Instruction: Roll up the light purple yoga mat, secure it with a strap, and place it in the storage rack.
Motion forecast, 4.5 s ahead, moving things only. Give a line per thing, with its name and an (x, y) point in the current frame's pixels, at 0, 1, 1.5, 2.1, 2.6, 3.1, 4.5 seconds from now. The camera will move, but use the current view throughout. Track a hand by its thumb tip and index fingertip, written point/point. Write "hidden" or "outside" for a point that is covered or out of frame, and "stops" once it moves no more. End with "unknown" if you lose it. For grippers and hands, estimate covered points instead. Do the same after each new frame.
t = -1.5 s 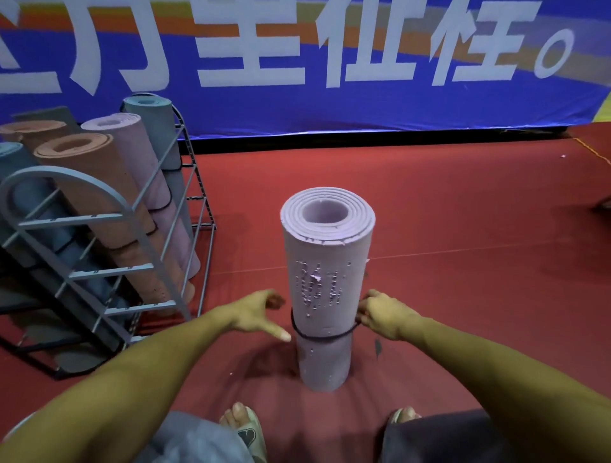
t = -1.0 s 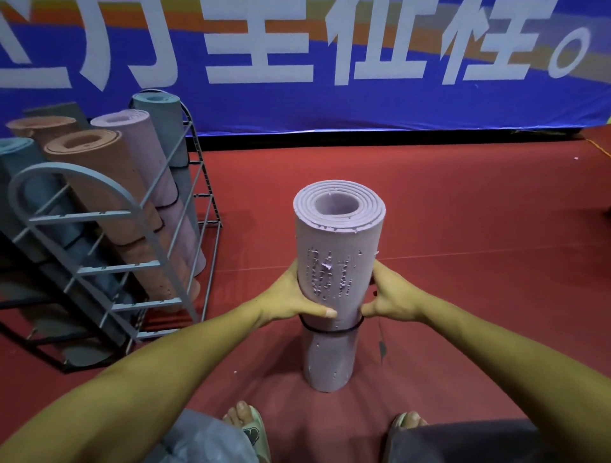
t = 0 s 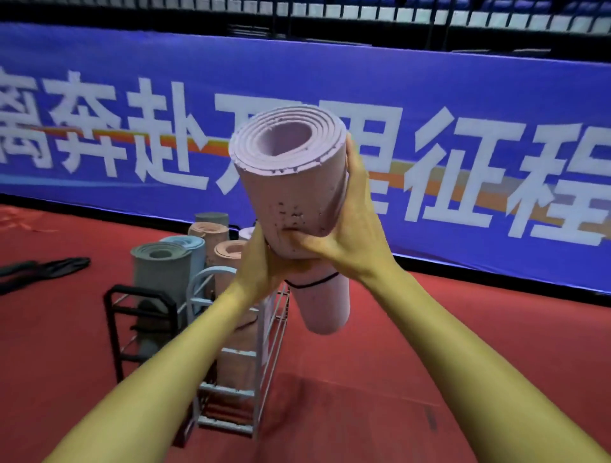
light purple rolled yoga mat with black strap: (304, 227) (220, 153) (265, 151) (277, 162) (253, 175) (257, 197) (247, 266)
left hand: (288, 245)/(296, 233) (239, 182)/(203, 135) (262, 123)/(234, 104) (233, 267)/(243, 258) (228, 250)/(235, 242) (223, 227)/(240, 237) (233, 258)/(221, 247)
right hand: (286, 231)/(351, 138) (260, 199)/(290, 172) (253, 247)/(281, 209) (267, 239)/(288, 208) (245, 244)/(266, 217) (243, 264)/(263, 237) (257, 295)/(261, 262)

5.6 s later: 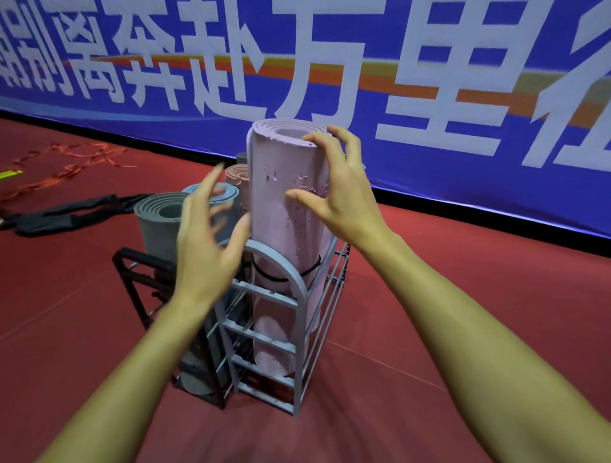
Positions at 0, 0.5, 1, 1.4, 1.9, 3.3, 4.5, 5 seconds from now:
light purple rolled yoga mat with black strap: (286, 250) (276, 251) (279, 259) (278, 273) (275, 301) (308, 276) (268, 216) (269, 209)
left hand: (247, 222)/(226, 177) (249, 348)/(256, 352) (233, 328)/(259, 351) (254, 322)/(265, 344) (261, 323)/(263, 338) (321, 225)/(296, 219) (314, 233)/(291, 220) (334, 206)/(322, 192)
right hand: (289, 194)/(308, 141) (283, 192)/(301, 141) (273, 208)/(291, 155) (279, 227)/(296, 180) (274, 264)/(288, 233) (335, 231)/(338, 207) (332, 167)/(339, 175) (326, 164)/(327, 170)

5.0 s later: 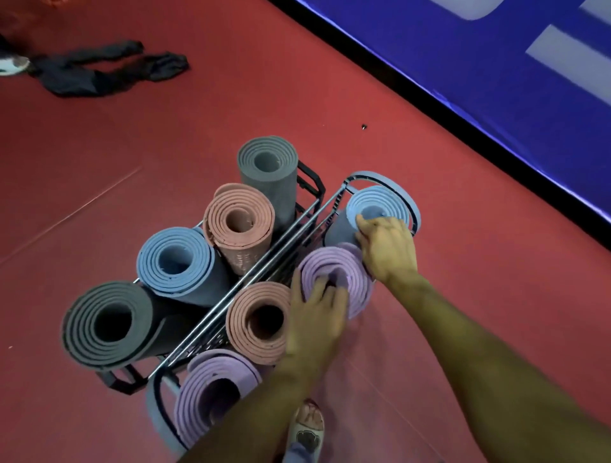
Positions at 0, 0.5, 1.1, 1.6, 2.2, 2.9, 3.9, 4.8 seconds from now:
light purple rolled yoga mat with black strap: (218, 396) (218, 396) (218, 396) (218, 396) (218, 396) (218, 396) (218, 396) (229, 390)
left hand: (335, 315)/(331, 283) (307, 272)/(299, 267) (194, 306)/(165, 274) (201, 285)/(175, 282) (209, 246)/(169, 249) (191, 275)/(158, 250) (205, 356)/(178, 314) (256, 397)/(217, 349)
right hand: (357, 234)/(362, 224) (339, 235)/(342, 215) (245, 216)/(253, 171) (242, 219)/(267, 176) (236, 226)/(259, 172) (227, 253)/(239, 206) (223, 336)/(233, 295) (303, 387)/(281, 347)

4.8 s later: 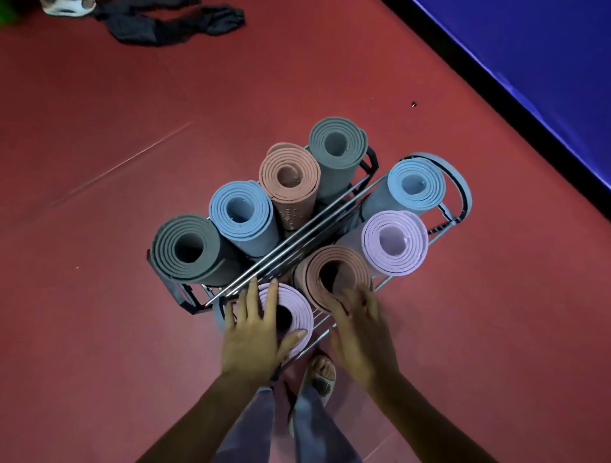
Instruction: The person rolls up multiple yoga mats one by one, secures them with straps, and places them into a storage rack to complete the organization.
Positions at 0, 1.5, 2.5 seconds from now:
light purple rolled yoga mat with black strap: (282, 318) (250, 311) (250, 311)
left hand: (303, 327)/(271, 285) (311, 316)/(308, 280) (318, 297)/(307, 261)
right hand: (341, 327)/(327, 292) (371, 247)/(379, 226) (374, 237)/(389, 203)

